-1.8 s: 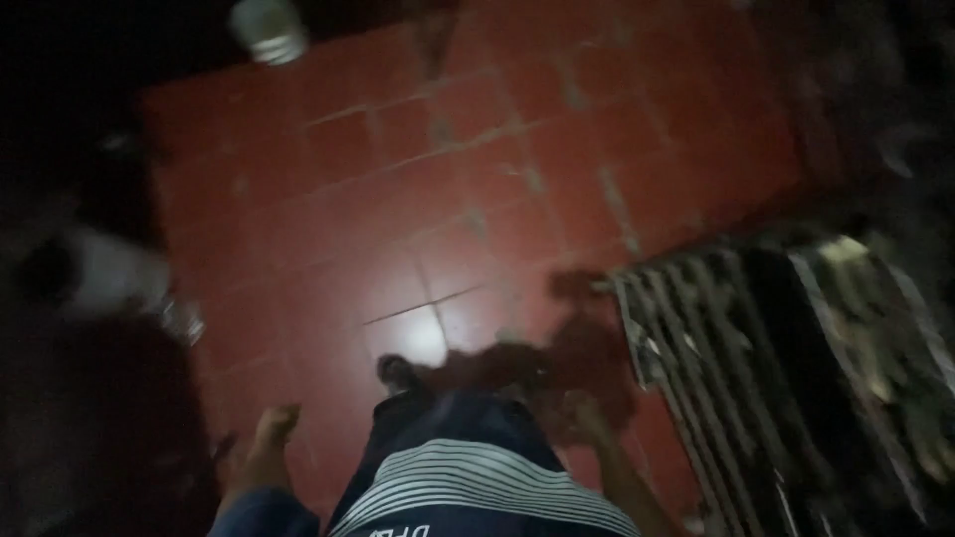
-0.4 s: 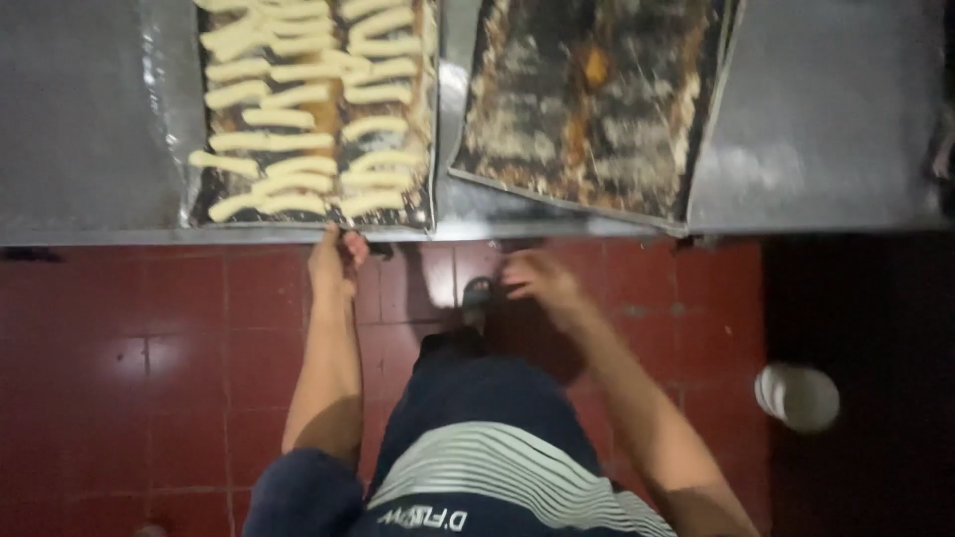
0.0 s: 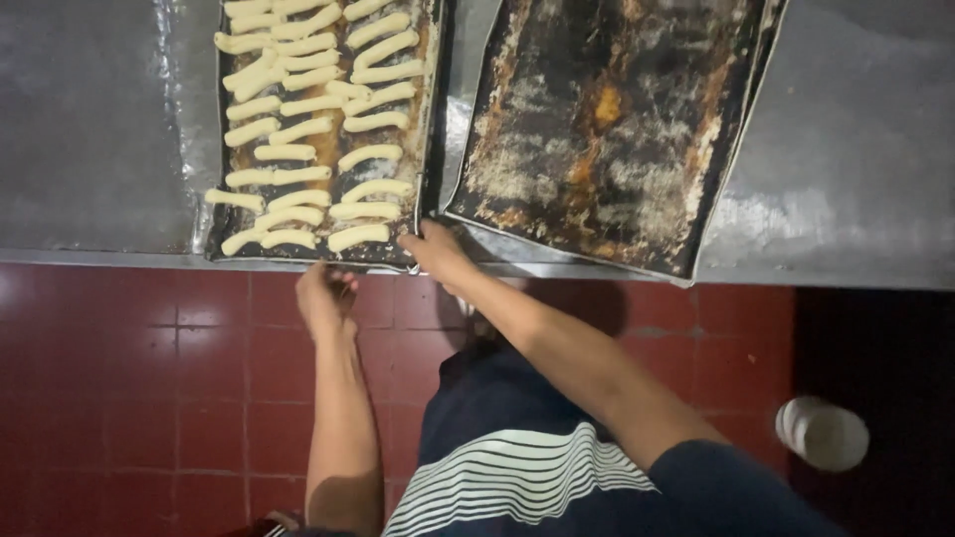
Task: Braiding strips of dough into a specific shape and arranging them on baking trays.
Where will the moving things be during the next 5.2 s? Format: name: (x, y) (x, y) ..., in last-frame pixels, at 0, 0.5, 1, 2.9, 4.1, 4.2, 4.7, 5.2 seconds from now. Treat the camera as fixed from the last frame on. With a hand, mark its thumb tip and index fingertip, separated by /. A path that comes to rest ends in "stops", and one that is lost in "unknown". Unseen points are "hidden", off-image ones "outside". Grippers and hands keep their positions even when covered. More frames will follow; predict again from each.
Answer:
baking tray of dough strips: (325, 112) (313, 92) (378, 103) outside (337, 62) (324, 115) stops
dark baking tray with orange streak: (612, 104) (612, 104) (612, 104) hidden outside outside outside outside
left hand: (329, 262)/(331, 266) (232, 233)/(216, 185) (304, 252)/(308, 224) outside outside outside outside outside
right hand: (407, 235)/(412, 233) (411, 217)/(399, 184) (491, 257)/(496, 225) (177, 247)/(147, 234) (260, 235)/(241, 215) (73, 295)/(72, 268) outside outside

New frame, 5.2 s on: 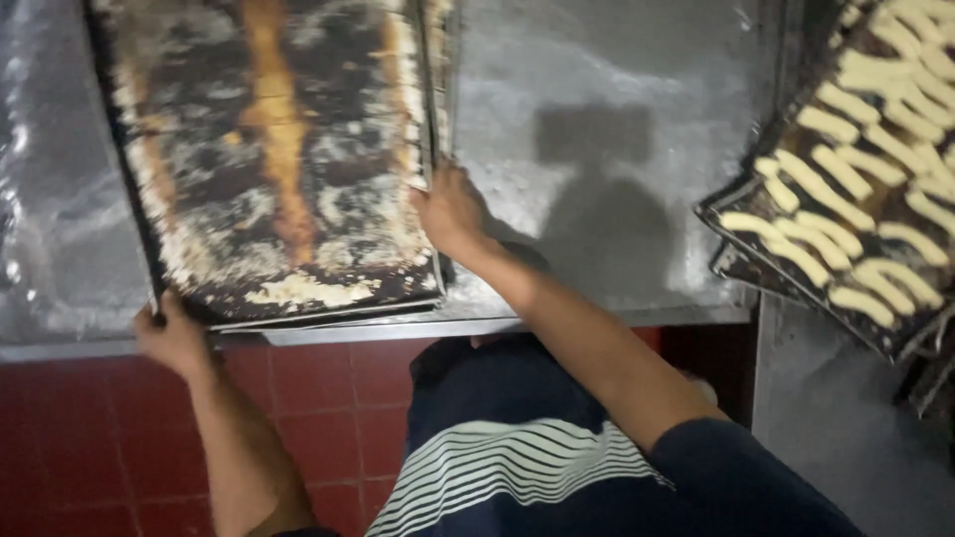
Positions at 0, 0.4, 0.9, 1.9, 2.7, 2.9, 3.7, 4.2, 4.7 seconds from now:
baking tray of dough strips: (865, 172) (865, 172) (896, 221) (872, 197) stops
dark baking tray with orange streak: (276, 127) (282, 158) stops
short braid of dough strips: hidden hidden hidden (801, 222) (859, 175) (873, 163) (565, 214) (626, 175) (614, 189)
left hand: (165, 293)/(155, 298) (509, 211)/(502, 192) (823, 261)/(829, 255) (803, 203)/(806, 195) (806, 179)/(817, 170) (867, 173)/(870, 156) (573, 220)/(559, 211) (621, 174)/(611, 153) (595, 169)/(586, 165)
right hand: (410, 190)/(442, 159) (744, 276)/(766, 268) (861, 299)/(861, 307) (817, 212)/(830, 210) (829, 190)/(839, 177) (882, 170)/(883, 170) (564, 260)/(566, 239) (681, 224)/(681, 206) (644, 238)/(650, 228)

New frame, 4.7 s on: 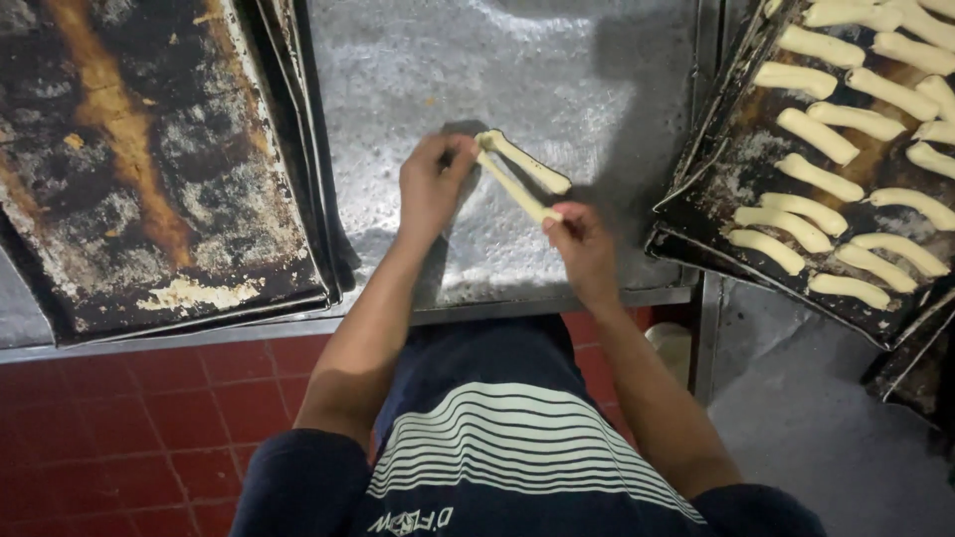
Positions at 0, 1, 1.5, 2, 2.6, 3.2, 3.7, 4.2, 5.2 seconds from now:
short braid of dough strips: (507, 172) (484, 171) (484, 172) (484, 180) (490, 182) (491, 192) (247, 206) (198, 207) (204, 224)
left hand: (480, 150)/(471, 145) (475, 180)/(474, 160) (441, 196)/(435, 167) (457, 217)/(452, 190) (486, 155)/(494, 121) (465, 193)/(462, 170) (180, 217)/(151, 193) (239, 222)/(242, 221) (822, 68)/(863, 48)
right hand: (546, 225)/(555, 212) (503, 232)/(529, 202) (523, 210)/(533, 196) (472, 252)/(480, 225) (480, 228)/(497, 232) (508, 224)/(527, 181) (259, 248)/(252, 219) (410, 252)/(407, 244) (827, 144)/(826, 150)

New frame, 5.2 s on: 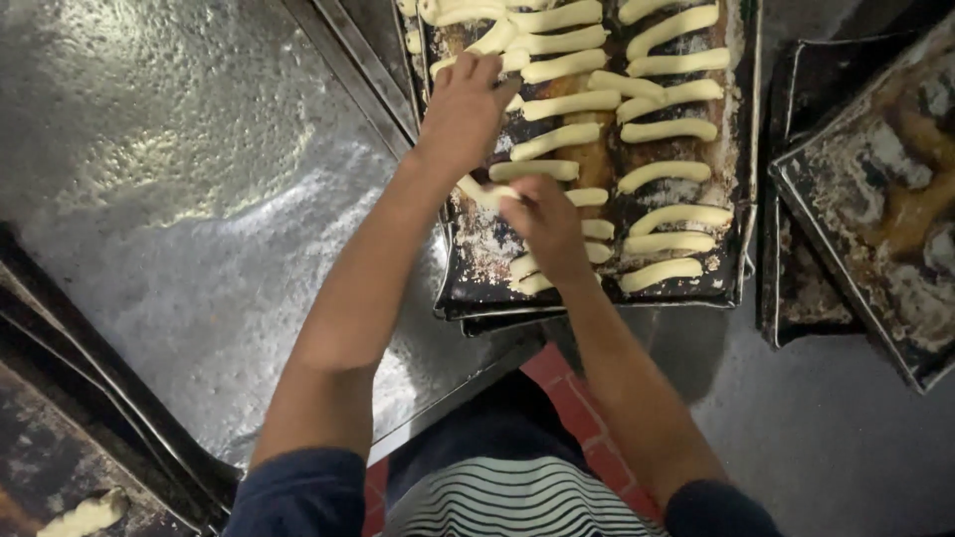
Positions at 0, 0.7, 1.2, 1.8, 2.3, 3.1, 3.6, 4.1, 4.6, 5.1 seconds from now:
longer braid of dough strips: (486, 194) (392, 91) (470, 33) (318, 175) (152, 312) (217, 408) (288, 353) (258, 350) (292, 351) (246, 379)
curled dough strip: hidden hidden (609, 50) (474, 160) (343, 285) stops
left hand: (492, 123)/(513, 91) (412, 82)/(409, 62) (452, 42)/(459, 36) (243, 213)/(251, 207) (132, 328)/(135, 313) (251, 448)/(226, 436) (266, 334)/(255, 338) (290, 394)/(290, 372) (274, 311)/(266, 319) (222, 418)/(219, 406)
right hand: (507, 202)/(513, 204) (460, 89)/(469, 75) (614, 12)/(612, 18) (407, 133)/(406, 138) (340, 344)/(342, 320) (264, 389)/(226, 357) (350, 364)/(356, 343) (345, 366)/(348, 350) (357, 349)/(355, 345) (323, 411)/(319, 381)

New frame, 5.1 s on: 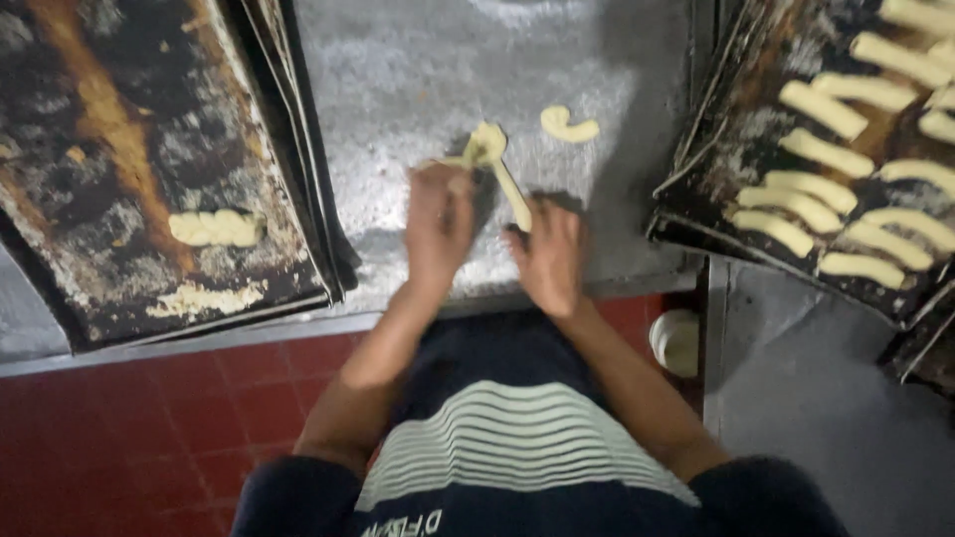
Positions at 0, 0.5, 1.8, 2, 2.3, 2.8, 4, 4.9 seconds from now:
longer braid of dough strips: (489, 161) (482, 163) (488, 174) (490, 177) (492, 178) (496, 181) (173, 111) (186, 108)
left hand: (461, 184)/(466, 171) (485, 183)/(486, 152) (486, 251)/(498, 230) (470, 284)/(491, 262) (492, 140)/(496, 106) (448, 174)/(450, 145) (141, 94)/(133, 75) (179, 108)/(121, 95)
right hand: (506, 235)/(524, 203) (496, 217)/(506, 208) (501, 244)/(498, 236) (488, 227)/(505, 210) (483, 230)/(504, 221) (551, 204)/(582, 167) (182, 140)/(174, 98) (384, 249)/(389, 237)

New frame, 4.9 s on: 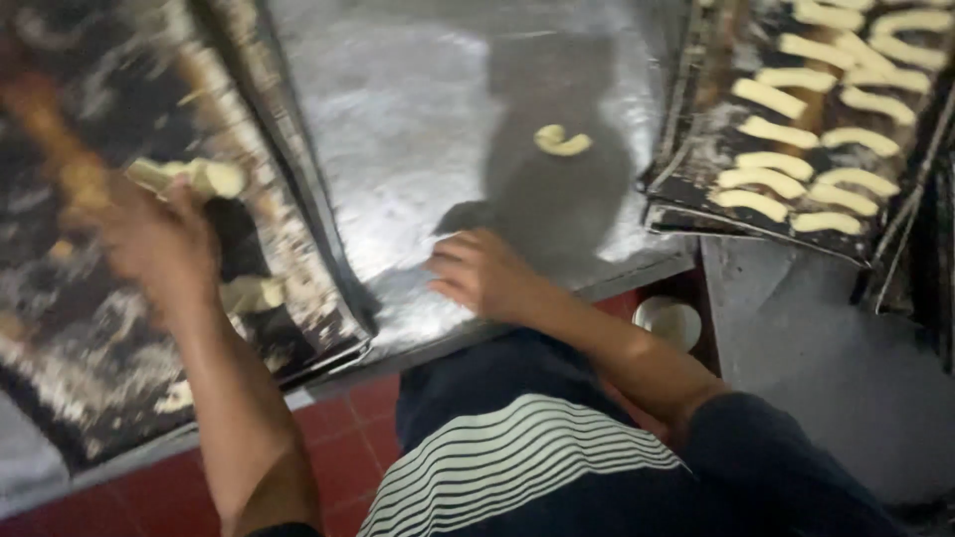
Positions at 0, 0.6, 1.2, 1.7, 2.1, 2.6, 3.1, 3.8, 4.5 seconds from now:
curled dough strip: (561, 143) (577, 144) (557, 204) (590, 180) (547, 186) (494, 194) (442, 202) (475, 167) (468, 169)
pale dough strip: hidden hidden hidden outside outside (454, 176) (482, 180) (521, 186) (513, 179)
pale dough strip: hidden hidden hidden hidden outside (549, 191) (563, 198) (585, 208) (512, 214)
left hand: (180, 182)/(116, 177) (574, 130)/(569, 128) (562, 161)/(557, 166) (608, 139)/(598, 145) (560, 202)/(554, 201) (409, 228)/(396, 235) (435, 236)/(425, 226) (489, 157)/(473, 139) (483, 194)/(466, 183)
right hand: (428, 285)/(429, 273) (849, 117)/(843, 119) outside outside outside (512, 149)/(516, 147) (468, 175)/(456, 170) (562, 206)/(568, 180) (544, 220)/(545, 215)

